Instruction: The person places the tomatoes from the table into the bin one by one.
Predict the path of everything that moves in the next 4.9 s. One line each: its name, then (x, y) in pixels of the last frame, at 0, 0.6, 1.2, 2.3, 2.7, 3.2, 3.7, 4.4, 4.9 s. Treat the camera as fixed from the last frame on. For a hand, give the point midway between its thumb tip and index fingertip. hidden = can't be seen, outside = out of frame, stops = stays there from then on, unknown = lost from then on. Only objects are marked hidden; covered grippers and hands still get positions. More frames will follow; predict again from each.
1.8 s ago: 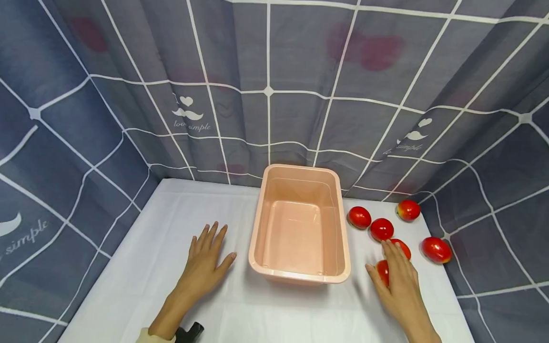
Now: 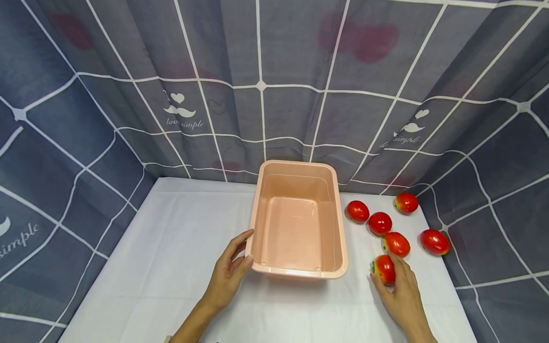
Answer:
red and yellow tomato: (383, 269) (384, 267) (380, 258) (371, 250) (358, 247) (343, 247) (335, 248) (310, 208) (310, 208)
right hand: (381, 267) (382, 264) (377, 256) (365, 248) (353, 245) (337, 247) (328, 248) (335, 247) (345, 244)

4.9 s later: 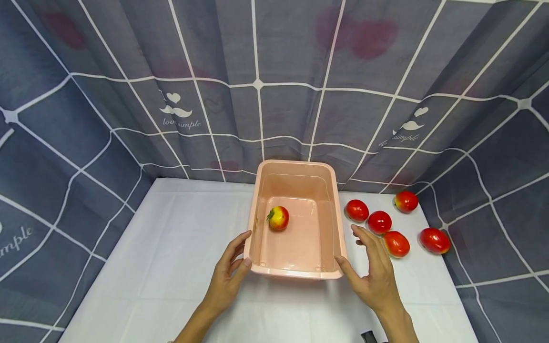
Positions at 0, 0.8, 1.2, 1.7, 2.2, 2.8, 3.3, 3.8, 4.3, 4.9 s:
red and yellow tomato: (395, 244) (395, 244) (395, 244) (394, 243) (394, 244) (394, 244) (395, 244) (399, 241) (395, 236) (384, 228)
right hand: (344, 245) (374, 239) (381, 238) (390, 237) (396, 237) (396, 239) (397, 239) (399, 236) (395, 231) (383, 224)

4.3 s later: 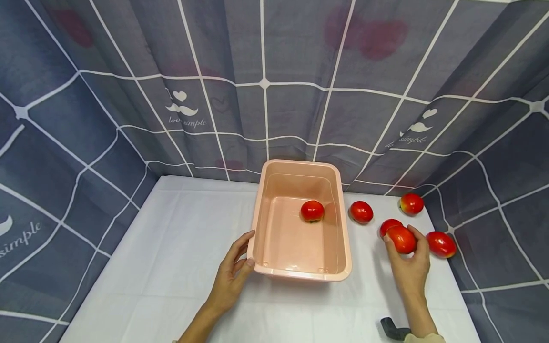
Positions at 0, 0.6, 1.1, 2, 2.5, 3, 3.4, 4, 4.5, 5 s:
red and yellow tomato: (401, 239) (391, 231) (375, 228) (347, 230) (274, 252) stops
right hand: (400, 234) (388, 227) (373, 224) (343, 229) (340, 232) (345, 230) (356, 225) (379, 223) (389, 223) (393, 224)

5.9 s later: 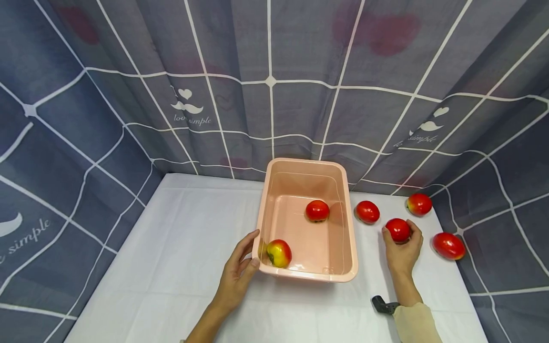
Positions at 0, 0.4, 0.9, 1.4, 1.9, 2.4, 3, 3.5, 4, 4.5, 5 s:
red and yellow tomato: (397, 231) (398, 231) (400, 226) (393, 217) (371, 218) (354, 223) (350, 225) (326, 233) (304, 241) stops
right hand: (399, 227) (400, 226) (402, 222) (394, 216) (371, 218) (354, 224) (349, 226) (349, 228) (353, 227) (364, 220) (373, 215)

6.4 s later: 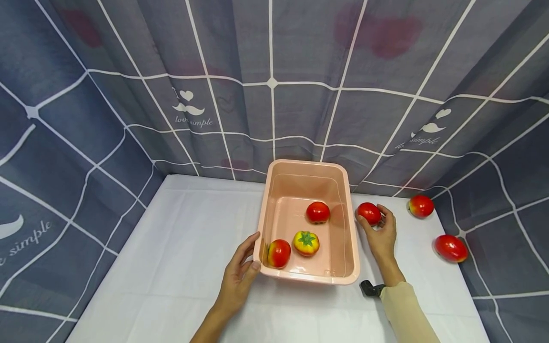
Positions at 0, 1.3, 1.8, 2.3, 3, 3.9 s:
red and yellow tomato: (369, 213) (376, 207) (373, 207) (349, 220) (321, 265) (321, 265)
right hand: (370, 213) (380, 206) (377, 208) (352, 223) (346, 227) (403, 226)

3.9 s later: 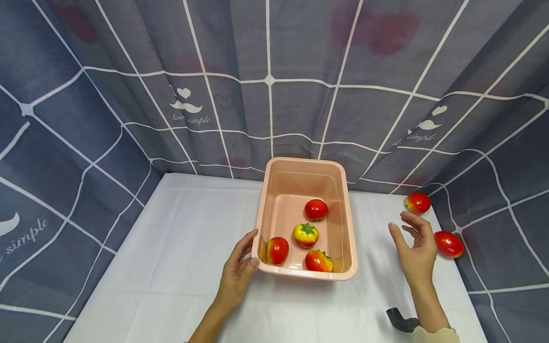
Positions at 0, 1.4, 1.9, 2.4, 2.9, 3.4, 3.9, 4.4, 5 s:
red and yellow tomato: (449, 245) (448, 244) (446, 243) (445, 241) (435, 230) (422, 220) (391, 217) (354, 221) (325, 230)
right hand: (400, 222) (454, 238) unknown

